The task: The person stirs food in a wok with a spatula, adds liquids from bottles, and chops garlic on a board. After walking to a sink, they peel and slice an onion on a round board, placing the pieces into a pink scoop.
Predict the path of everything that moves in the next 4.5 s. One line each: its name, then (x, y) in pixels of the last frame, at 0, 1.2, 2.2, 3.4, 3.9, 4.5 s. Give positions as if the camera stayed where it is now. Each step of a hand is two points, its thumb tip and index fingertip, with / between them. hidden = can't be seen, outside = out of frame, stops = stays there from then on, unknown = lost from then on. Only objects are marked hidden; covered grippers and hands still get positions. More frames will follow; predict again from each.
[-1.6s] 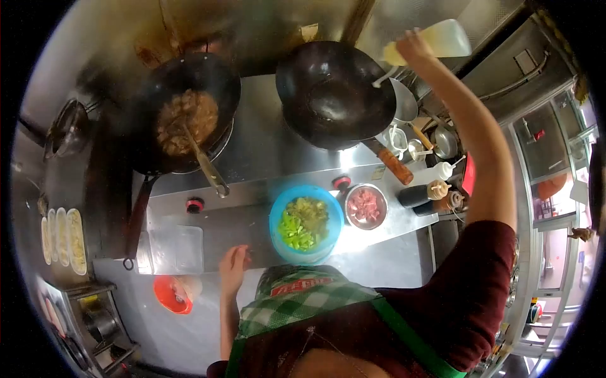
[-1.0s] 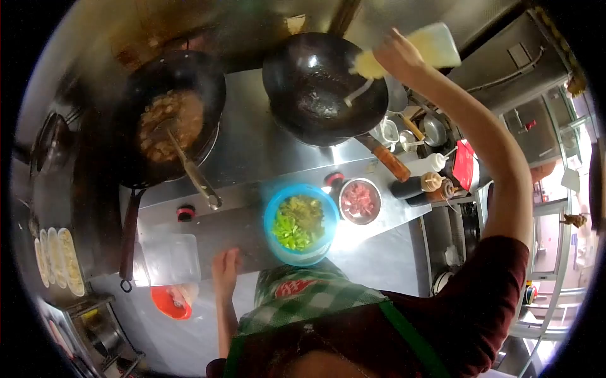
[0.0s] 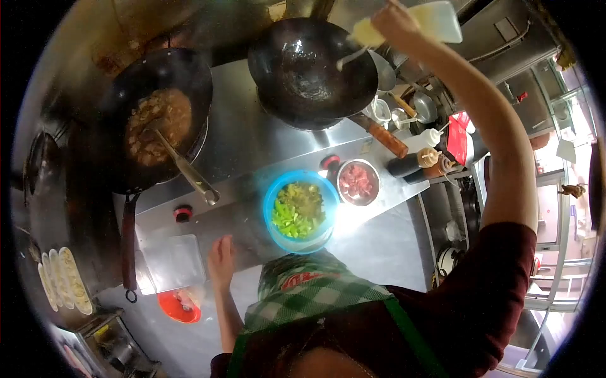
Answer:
yellow oil squeeze bottle: (415, 25) (453, 202) (407, 185) stops
long metal spatula: (183, 163) (183, 163) (183, 163) (157, 121) (169, 125) (159, 176)
left hand: (226, 240)/(231, 240) (325, 157)/(329, 156) (279, 256)/(275, 254) (162, 303)/(168, 301) (169, 309)/(172, 308) (161, 308)/(165, 306)
right hand: (384, 25)/(386, 28) (451, 194)/(459, 183) (382, 234)/(381, 228) (175, 143)/(174, 131) (183, 138)/(181, 120) (189, 202)/(181, 177)

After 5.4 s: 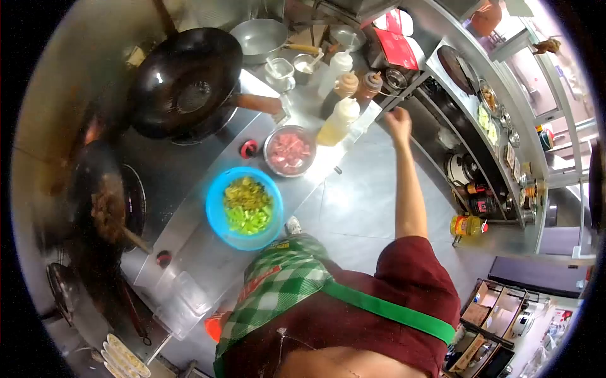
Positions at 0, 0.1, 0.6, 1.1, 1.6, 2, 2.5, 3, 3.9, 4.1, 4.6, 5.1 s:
dark sauce squeeze bottle: (365, 91) (366, 91) (391, 73) (106, 120) (101, 139) (91, 135) (412, 64) hidden hidden hidden hidden hidden
long metal spatula: (129, 234) (129, 234) (129, 234) (129, 234) (129, 234) (129, 234) (129, 234) (129, 234) (105, 225) (82, 189) (87, 203) (81, 212)
left hand: (215, 310)/(219, 310) (219, 311)/(222, 311) (238, 322)/(239, 323) (229, 331)/(232, 328) (228, 346)/(231, 346) (216, 329)/(220, 328) (219, 305)/(224, 306) (166, 261)/(182, 259) (182, 341)/(188, 339) (199, 342)/(204, 340) (238, 348)/(242, 348) (234, 345)/(237, 344)
right hand: (386, 112)/(396, 106) (362, 104)/(376, 90) (374, 38)/(381, 15) (102, 146)/(82, 138) (99, 169)/(86, 160) (53, 142)/(58, 124) (401, 52)/(417, 40) (390, 112)/(398, 103) (106, 228)/(102, 219) (78, 177)/(82, 168) (88, 199)/(87, 189) (76, 207)/(73, 200)

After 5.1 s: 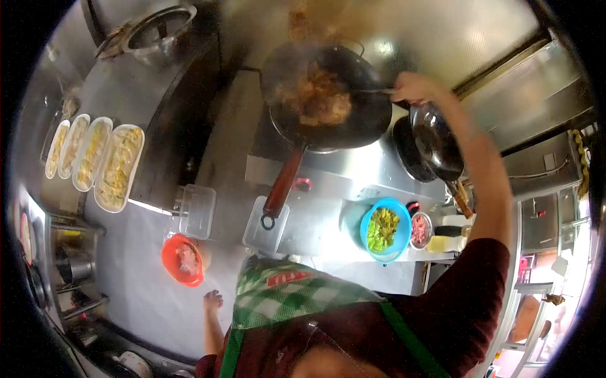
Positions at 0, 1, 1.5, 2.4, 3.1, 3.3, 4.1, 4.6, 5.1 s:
long metal spatula: (367, 92) (348, 77) (358, 82) (402, 129) (363, 100) (353, 81) (368, 108) (348, 88) (373, 122)
left hand: (213, 289)/(216, 291) (213, 293)/(217, 294) (208, 283)/(212, 284) (205, 277)/(210, 279) (208, 280)/(212, 283) (206, 276)/(209, 278) (208, 266)/(213, 269) (208, 269)/(213, 272) (278, 180)/(287, 185)
right hand: (396, 98)/(410, 100) (392, 68)/(373, 62) (396, 97)/(382, 85) (446, 146)/(433, 130) (400, 113)/(387, 97) (401, 104)/(391, 88) (415, 125)/(401, 110) (386, 107)/(374, 89) (390, 145)/(390, 134)

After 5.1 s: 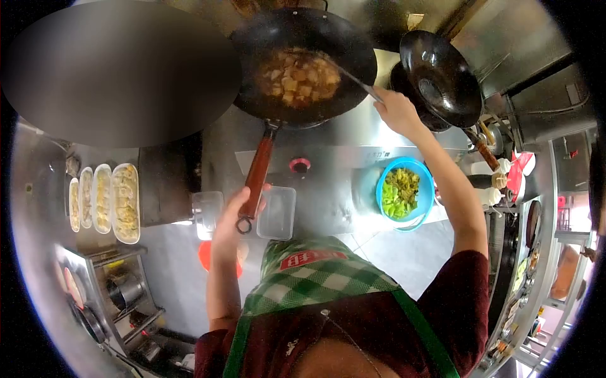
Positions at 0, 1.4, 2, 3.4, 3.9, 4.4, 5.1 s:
long metal spatula: (354, 79) (360, 92) (359, 88) (344, 91) (355, 94) (364, 103) (347, 78)
left hand: (242, 185)/(261, 183) (209, 191)/(219, 188) (283, 81)/(282, 56) (214, 186)/(215, 155) (232, 148)/(223, 120) (306, 93)/(300, 66) (98, 288)/(191, 302)
right hand: (377, 103)/(375, 89) (382, 109)/(389, 120) (399, 117)/(400, 127) (369, 119)/(373, 128) (391, 124)/(389, 134) (406, 146)/(398, 142) (392, 104)/(377, 87)

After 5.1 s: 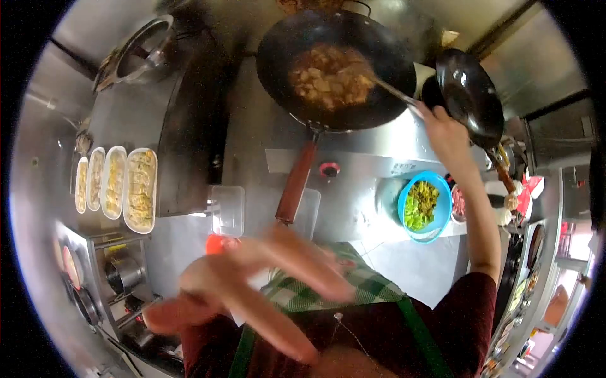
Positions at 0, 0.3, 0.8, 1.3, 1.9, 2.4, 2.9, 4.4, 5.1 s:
long metal spatula: (390, 90) (386, 111) (396, 138) (402, 149) (402, 149) hidden hidden hidden hidden
left hand: (140, 317)/(298, 332) (199, 197)/(208, 191) (263, 210)/(261, 209) (400, 254)/(397, 252) (414, 222)/(411, 219) (481, 269)/(478, 268) (468, 343)/(468, 340) (482, 338)/(480, 337) (479, 320)/(477, 321)
right hand: (435, 123)/(423, 104) (429, 154)/(419, 132) (431, 183)/(444, 165) (476, 308)/(484, 303) (468, 249)/(465, 246) (423, 332)/(419, 332) (377, 360)/(377, 358) (455, 371)/(454, 370) (452, 375)/(451, 374)

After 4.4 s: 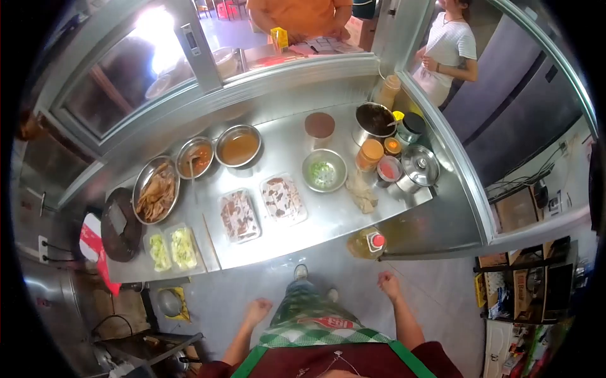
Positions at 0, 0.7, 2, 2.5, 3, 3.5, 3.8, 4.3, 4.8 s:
left hand: (270, 305)/(269, 306) (253, 288)/(257, 290) (440, 295)/(437, 293) (512, 342)/(512, 341) (499, 365)/(499, 362) outside outside outside unknown
right hand: (382, 276)/(379, 278) (383, 296)/(382, 298) (456, 372)/(454, 370) outside (467, 355)/(468, 351) (463, 344)/(465, 341) (451, 372)/(450, 372) outside unknown

